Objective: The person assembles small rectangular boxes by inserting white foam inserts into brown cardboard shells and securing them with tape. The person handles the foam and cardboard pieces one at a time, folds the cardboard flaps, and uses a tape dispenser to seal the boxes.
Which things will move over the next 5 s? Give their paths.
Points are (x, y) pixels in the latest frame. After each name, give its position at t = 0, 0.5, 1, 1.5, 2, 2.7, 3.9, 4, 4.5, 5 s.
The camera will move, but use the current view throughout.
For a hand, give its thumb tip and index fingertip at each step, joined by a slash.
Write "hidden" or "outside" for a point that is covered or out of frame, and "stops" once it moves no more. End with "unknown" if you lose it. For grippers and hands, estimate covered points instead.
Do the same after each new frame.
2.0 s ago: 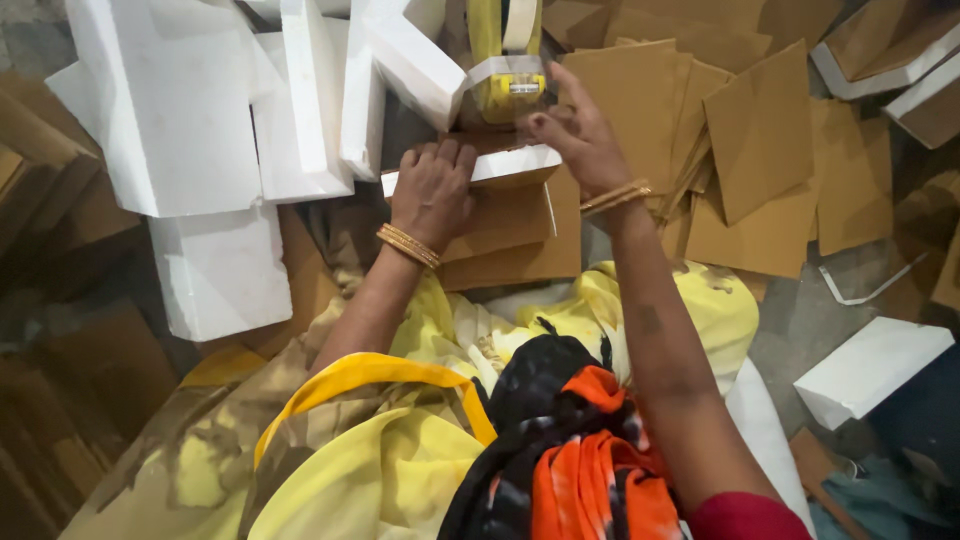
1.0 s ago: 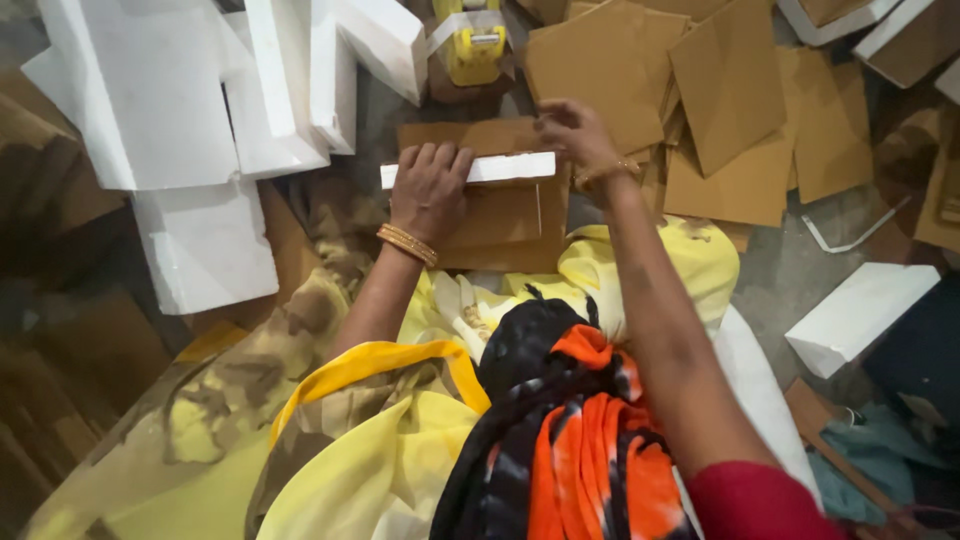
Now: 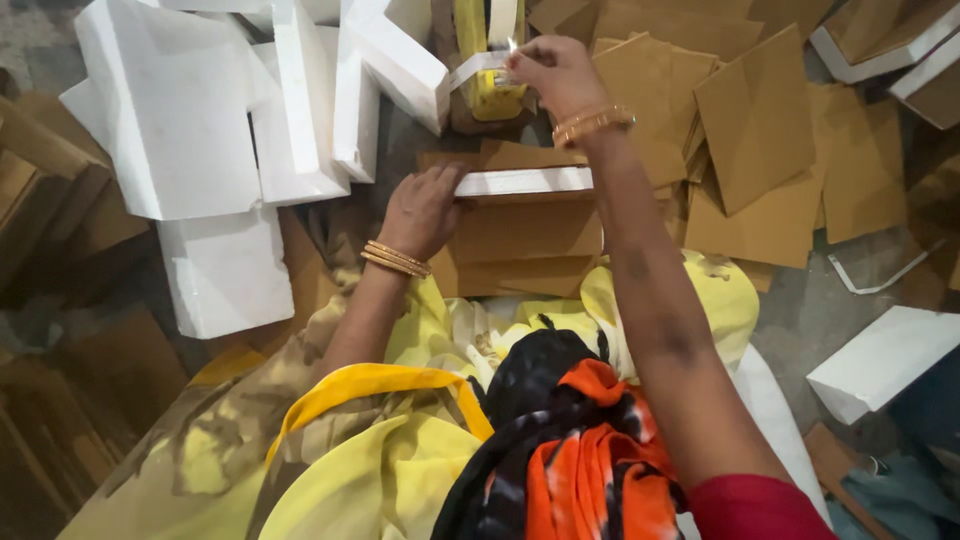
white foam corner piece lined with cardboard: (522, 202) (550, 184) (559, 183) (561, 194) (561, 204) (556, 211) (471, 180) stops
left hand: (450, 201)/(463, 170) (478, 186)/(485, 152) (494, 196)/(491, 161) (505, 204)/(497, 162) (489, 221)/(479, 205) (505, 223)/(482, 195) (447, 185)/(451, 150) stops
right hand: (512, 65)/(512, 73) (502, 206)/(498, 198) (518, 207)/(526, 200) (510, 132)/(524, 65) (501, 168)/(501, 137) (508, 172)/(515, 153) (524, 61)/(520, 72) (504, 50)/(504, 66) (521, 186)/(518, 179) (547, 169)/(548, 130)

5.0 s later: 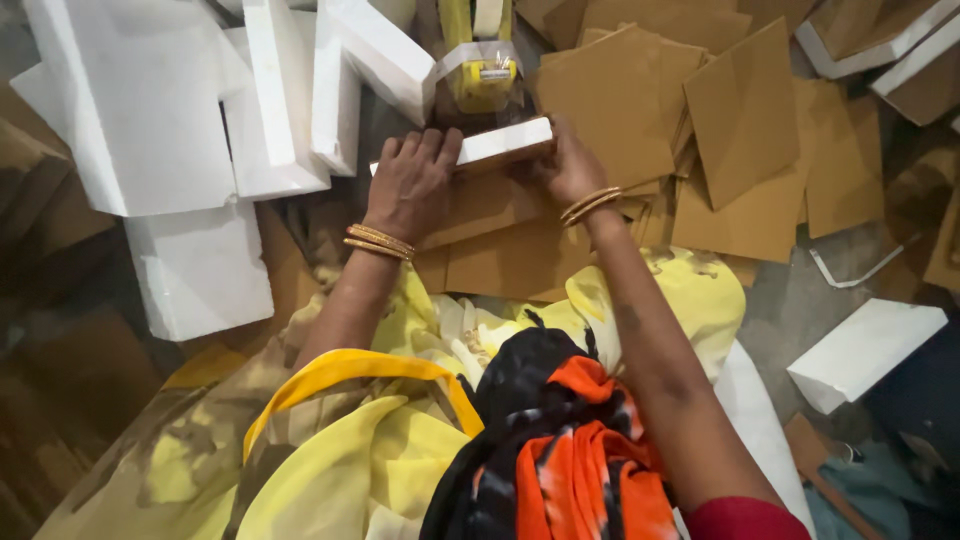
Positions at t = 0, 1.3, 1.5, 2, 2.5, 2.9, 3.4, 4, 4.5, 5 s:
white foam corner piece lined with cardboard: (468, 168) (477, 207) (489, 208) (529, 208) (547, 167) (548, 166) (552, 180) (557, 208) stops
left hand: (444, 170)/(453, 130) (460, 198)/(471, 170) (459, 202)/(472, 172) (452, 205)/(466, 175) (476, 169)/(484, 138) (502, 169)/(483, 143) (494, 191)/(486, 151) (475, 224)/(481, 183) (492, 223)/(481, 189) (515, 222)/(505, 189)
right hand: (545, 156)/(546, 115) (531, 162)/(537, 129) (538, 213)/(531, 177) (516, 44)/(509, 54) (497, 192)/(493, 184) (492, 197)/(487, 195) (510, 120)/(524, 69) (498, 160)/(498, 119) (509, 178)/(501, 148) (513, 160)/(505, 133)

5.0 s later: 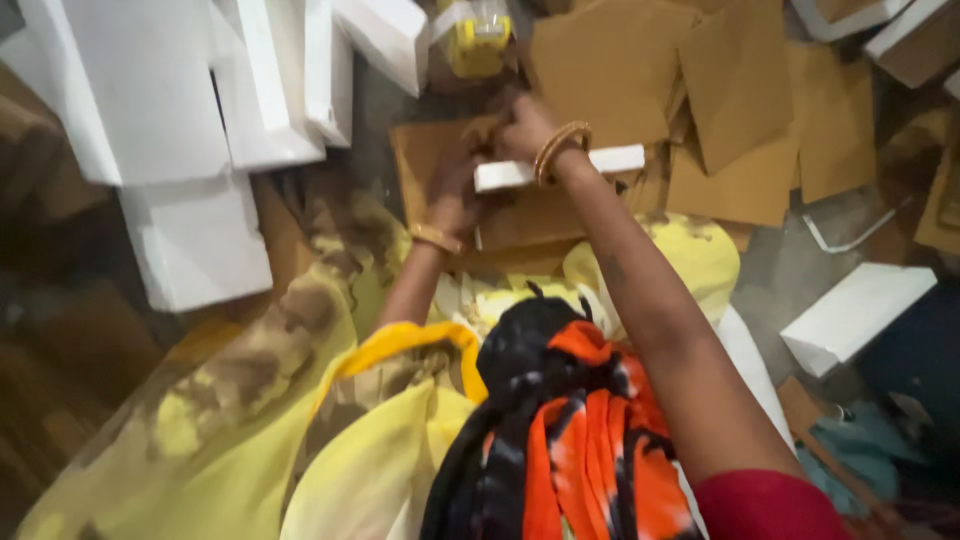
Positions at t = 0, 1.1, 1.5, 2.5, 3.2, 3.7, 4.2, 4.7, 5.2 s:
white L-shaped foam piece: (384, 30) (384, 30) (352, 60) (513, 212) (499, 175) (470, 143) (479, 145) (474, 143) (471, 154)
brown cardboard sheet: (513, 255) (513, 255) (513, 255) (501, 157) hidden hidden hidden hidden hidden
creased brown cardboard sheet: (606, 69) (606, 69) (606, 69) (606, 69) (606, 69) (606, 69) (587, 38) (592, 34) (482, 204)
left hand: (507, 199)/(495, 166) outside/(19, 174) (290, 168)/(248, 121) (469, 146)/(474, 121) (490, 179)/(470, 146) (468, 132)/(455, 103) (474, 130)/(460, 95) (474, 130)/(457, 96) (464, 153)/(450, 122)
right hand: (502, 136)/(493, 109) (497, 194)/(496, 175) (349, 96)/(352, 36) (496, 269)/(490, 215) (470, 237)/(478, 185) (474, 179)/(476, 146) (587, 88)/(632, 28) (584, 72)/(628, 13) (540, 195)/(534, 183)

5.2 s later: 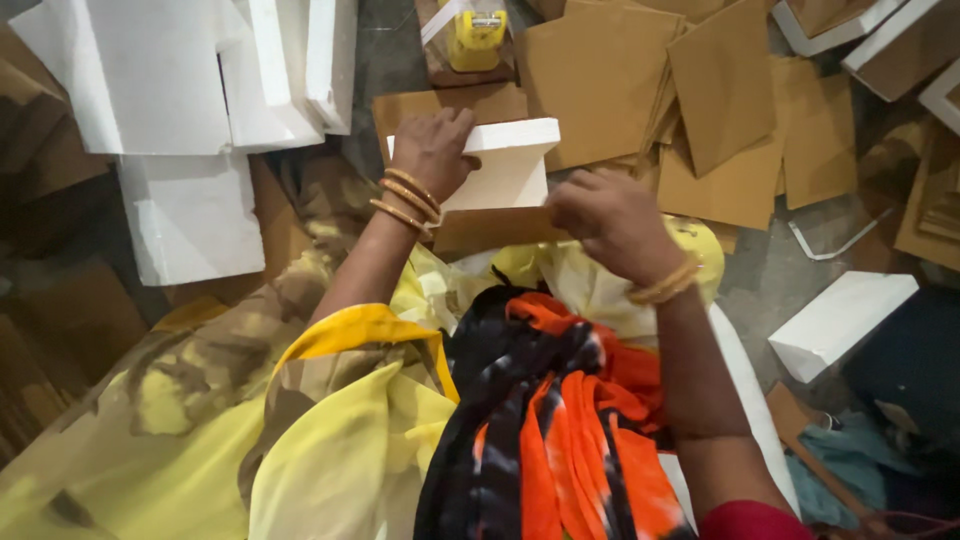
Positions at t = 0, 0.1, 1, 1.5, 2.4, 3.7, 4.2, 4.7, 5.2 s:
white L-shaped foam piece: (483, 160) (484, 144) (492, 138) (477, 119) (473, 120) (463, 123) (463, 121) (460, 117) (474, 125)
creased brown cardboard sheet: (502, 228) (489, 196) (487, 182) (486, 163) (483, 164) (477, 165) (480, 162) (478, 157) (514, 207)
left hand: (480, 164)/(466, 130) (482, 168)/(468, 129) (467, 149)/(468, 130) (485, 136)/(467, 103) (466, 142)/(459, 100) (448, 135)/(449, 101) (446, 141)/(448, 102) (483, 158)/(447, 93) (486, 132)/(447, 76)
right hand: (564, 218)/(559, 205) (537, 204)/(533, 198) (481, 224)/(488, 184) (453, 219)/(466, 171) (449, 217)/(462, 162) (517, 186)/(522, 166) (559, 179)/(565, 160) (524, 151)/(541, 125) (588, 196)/(580, 190)

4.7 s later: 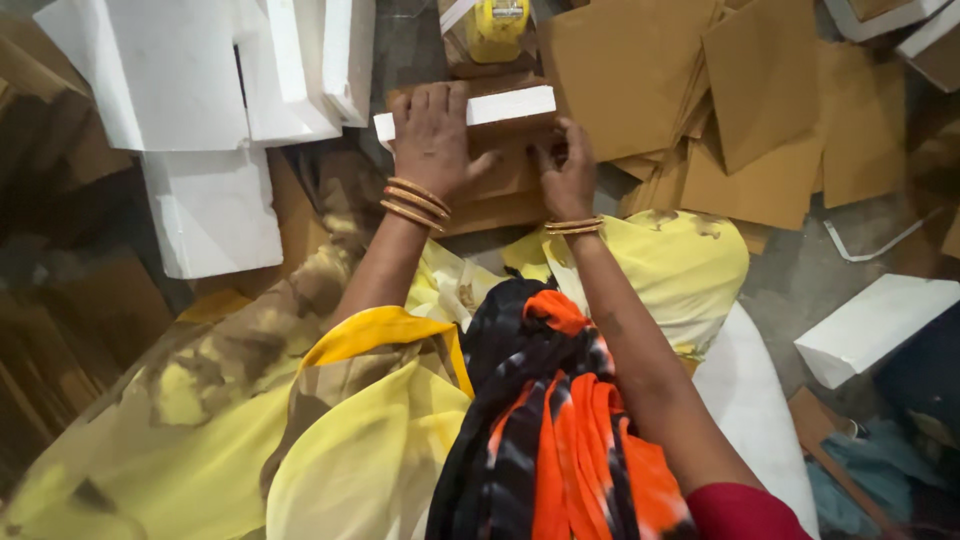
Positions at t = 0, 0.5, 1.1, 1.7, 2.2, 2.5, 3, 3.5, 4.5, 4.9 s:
white L-shaped foam piece: (471, 111) (485, 119) (488, 123) (489, 134) (494, 129) (491, 128) (486, 125) (480, 127) (481, 124) (472, 105)
creased brown cardboard sheet: (487, 154) (522, 205) (557, 216) (660, 104) (789, 89) stops
creased brown cardboard sheet: (622, 78) (622, 78) (622, 78) (622, 78) (622, 78) (630, 77) (647, 54) (635, 74) (475, 175) (479, 150)
left hand: (493, 154)/(458, 86) (497, 128)/(459, 68) (481, 121)/(466, 77) (479, 123)/(467, 86) (479, 125)/(467, 85) (480, 122)/(464, 86) (479, 119)/(464, 81) (474, 122)/(460, 83) (492, 152)/(460, 104) (459, 115)/(453, 92)
right hand: (536, 148)/(555, 121) (600, 197)/(591, 190) (642, 196)/(637, 189) (716, 169)/(717, 154) (790, 134)/(828, 134) (636, 112)/(683, 78) (610, 90)/(666, 50) (644, 119)/(692, 65) (502, 151)/(497, 136) (526, 139)/(552, 107)

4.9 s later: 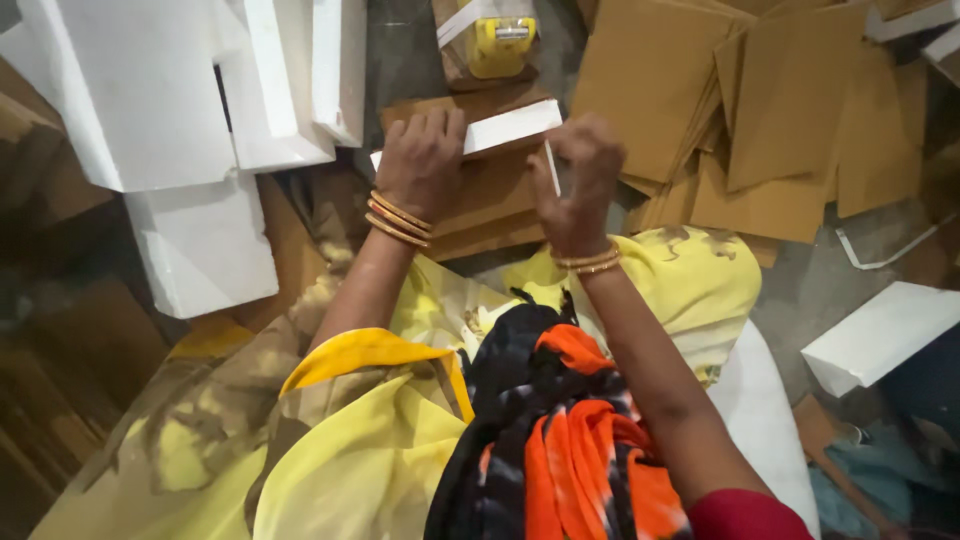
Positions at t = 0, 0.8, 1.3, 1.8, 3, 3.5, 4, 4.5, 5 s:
creased brown cardboard sheet: (483, 183) (473, 188) (474, 189) (467, 194) (477, 173) (474, 172) (477, 174) (481, 172) (482, 184)
left hand: (460, 148)/(453, 128) (437, 175)/(428, 135) (438, 191)/(369, 130) (430, 183)/(378, 154) (450, 139)/(450, 112) (451, 143)/(447, 109) (444, 148)/(449, 112) (448, 142)/(452, 113) (463, 155)/(468, 127)
right hand: (527, 168)/(551, 137) (512, 174)/(545, 137) (512, 157)/(526, 119) (509, 166)/(523, 123) (510, 15)/(508, 25) (517, 155)/(515, 152) (534, 142)/(540, 77) (500, 71)/outside (524, 127)/(513, 91)

